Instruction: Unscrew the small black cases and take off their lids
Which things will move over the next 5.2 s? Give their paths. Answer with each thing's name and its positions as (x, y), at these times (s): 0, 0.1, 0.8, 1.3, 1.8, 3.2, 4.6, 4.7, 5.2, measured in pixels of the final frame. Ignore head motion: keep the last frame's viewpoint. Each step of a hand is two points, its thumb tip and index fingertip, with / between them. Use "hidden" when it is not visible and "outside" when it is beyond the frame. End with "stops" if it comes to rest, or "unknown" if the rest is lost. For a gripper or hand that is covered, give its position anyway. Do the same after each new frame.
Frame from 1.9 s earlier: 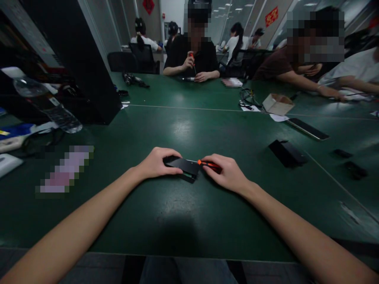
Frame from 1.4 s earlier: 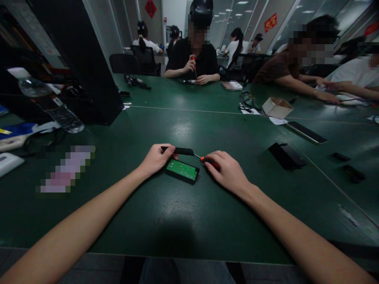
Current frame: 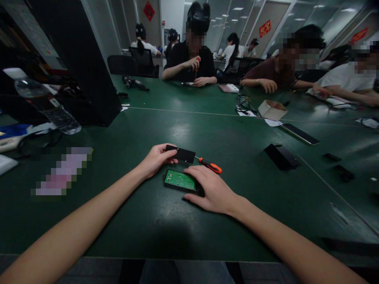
orange and black screwdriver: (207, 164) (207, 164) (207, 164) (207, 164) (207, 164) (207, 164) (206, 190) (218, 181) (212, 146)
black case with circuit board: (181, 181) (181, 182) (322, 195) (319, 198) stops
black case lid: (181, 155) (181, 155) (197, 164) (205, 186) (324, 186) (322, 193) stops
black case with circuit board: (281, 159) (281, 159) (281, 159) (281, 159) (281, 159) (281, 159) (189, 176) stops
black case lid: (285, 154) (285, 154) (285, 154) (285, 154) (285, 154) (285, 154) (188, 170) stops
left hand: (180, 152)/(178, 149) (181, 152)/(179, 149) (191, 161)/(193, 157) (202, 184)/(204, 183) (198, 176)/(200, 174) (196, 174)/(199, 175) (194, 177)/(194, 168) (194, 177)/(194, 168) (197, 177)/(197, 167)
right hand: (186, 195)/(184, 173) (184, 195)/(180, 175) (316, 196)/(325, 191) (208, 191)/(196, 176) (324, 186)/(322, 179) (311, 173)/(308, 178) (216, 191)/(213, 182) (228, 179)/(226, 174) (211, 135)/(208, 132)

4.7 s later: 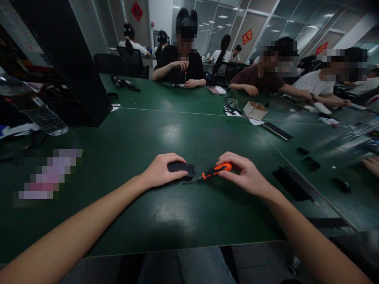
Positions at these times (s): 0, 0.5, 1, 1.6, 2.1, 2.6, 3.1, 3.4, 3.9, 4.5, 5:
orange and black screwdriver: (209, 173) (203, 141) (198, 143) (201, 145) (196, 151) (192, 154) (192, 153) (191, 155) (192, 156) (211, 162) (226, 161)
left hand: (187, 173)/(187, 165) (190, 172)/(190, 164) (190, 173)/(190, 164) (189, 177)/(189, 165) (190, 177)/(189, 165) (190, 177)/(188, 165) (190, 177)/(189, 166) (191, 177)/(190, 165) (191, 177)/(189, 166) (189, 180)/(189, 168) (192, 179)/(188, 167)
right hand: (218, 172)/(216, 168) (202, 131)/(199, 129) (198, 136)/(195, 134) (203, 147)/(194, 140) (196, 151)/(193, 146) (193, 154)/(188, 150) (194, 152)/(188, 146) (194, 154)/(188, 151) (197, 161)/(186, 158) (212, 163)/(213, 163) (225, 161)/(228, 164)

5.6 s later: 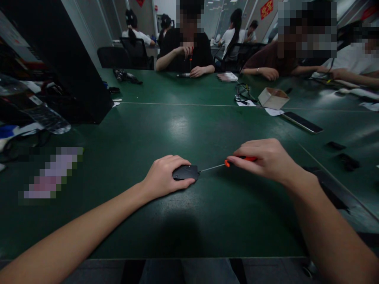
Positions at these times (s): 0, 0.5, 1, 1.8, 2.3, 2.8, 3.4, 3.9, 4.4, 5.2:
orange and black screwdriver: (233, 162) (223, 166) (212, 170) (206, 164) (202, 164) (198, 162) (205, 164) stops
black case lid: (185, 171) (185, 170) (186, 170) (184, 170) (181, 169) (182, 169) (178, 148) (176, 148) (177, 145) (176, 142)
left hand: (193, 181)/(190, 167) (194, 181)/(189, 167) (193, 180)/(189, 167) (190, 180)/(192, 165) (179, 181)/(182, 165) (180, 181)/(184, 163) (176, 152)/(178, 152) (173, 146)/(175, 151) (172, 146)/(173, 151) (170, 144)/(173, 146)
right hand: (229, 160)/(236, 162) (218, 163)/(238, 166) (205, 167)/(215, 175) (205, 169)/(204, 162) (203, 167)/(198, 161) (197, 164)/(191, 163) (206, 168)/(203, 164) (202, 168)/(200, 163) (203, 167)/(200, 162) (196, 180)/(192, 162)

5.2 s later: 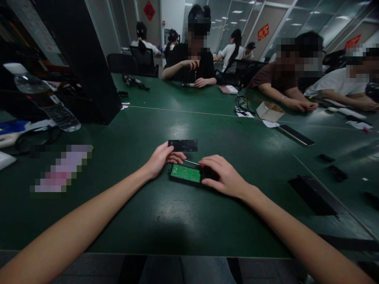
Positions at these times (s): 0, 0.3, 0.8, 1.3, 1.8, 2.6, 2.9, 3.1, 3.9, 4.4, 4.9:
black case with circuit board: (186, 174) (185, 177) (290, 154) (286, 161) stops
black case lid: (183, 145) (181, 144) (181, 145) (200, 166) (202, 170) (287, 155) (288, 155) (287, 154) (290, 157) stops
left hand: (177, 146)/(179, 148) (176, 144)/(177, 146) (175, 146)/(175, 148) (191, 162)/(193, 168) (192, 170)/(197, 170) (190, 170)/(194, 174) stops
right hand: (201, 181)/(198, 164) (191, 187)/(182, 168) (285, 154)/(294, 157) (225, 152)/(213, 146) (207, 172)/(197, 168) (287, 152)/(296, 155) (287, 152)/(295, 156) (286, 153)/(295, 156) (295, 145)/(296, 146) (281, 142)/(286, 147) (276, 141)/(285, 150)

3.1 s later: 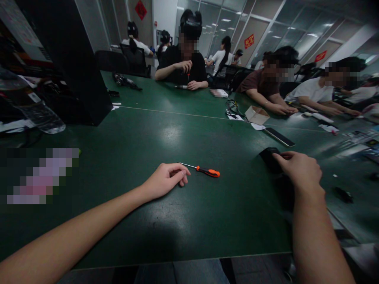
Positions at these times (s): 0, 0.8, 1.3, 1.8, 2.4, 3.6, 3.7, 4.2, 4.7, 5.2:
orange and black screwdriver: (203, 170) (203, 170) (203, 170) (203, 170) (203, 170) (203, 170) (203, 170) (203, 170) (201, 171) (214, 142)
black case with circuit board: (286, 192) (286, 192) (286, 192) (286, 192) (286, 192) (286, 192) (286, 192) (286, 192) (193, 207) (183, 175)
black case lid: (290, 186) (290, 186) (290, 186) (290, 186) (290, 186) (290, 186) (290, 186) (290, 186) (193, 200) (182, 169)
left hand: (186, 173)/(190, 177) (186, 174)/(189, 178) (186, 173)/(189, 178) (186, 174)/(189, 178) (186, 172)/(188, 176) (185, 171)/(188, 176) (186, 173)/(189, 177) (193, 207)/(201, 174) (194, 215)/(200, 193) (185, 175)/(186, 165)
right hand: (273, 154)/(280, 157) (280, 147)/(280, 148) (268, 144)/(273, 149) (263, 144)/(271, 151) (266, 141)/(271, 150) (302, 187)/(312, 190) (302, 198)/(314, 203) (244, 200)/(238, 191) (207, 176)/(201, 170) (216, 139)/(214, 136)

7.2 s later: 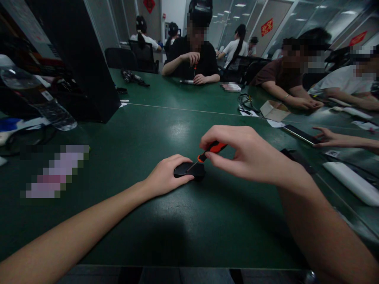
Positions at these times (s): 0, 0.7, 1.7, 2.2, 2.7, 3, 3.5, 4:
orange and black screwdriver: (205, 155) (203, 157) (237, 164) (232, 162) (227, 160) (233, 156) (226, 161) (219, 163)
right hand: (211, 155)/(204, 152) (207, 157)/(196, 158) (237, 159)/(242, 163) (231, 153)/(236, 162) (227, 148)/(238, 161) (236, 145)/(246, 157) (225, 149)/(234, 161) (221, 152)/(226, 163)

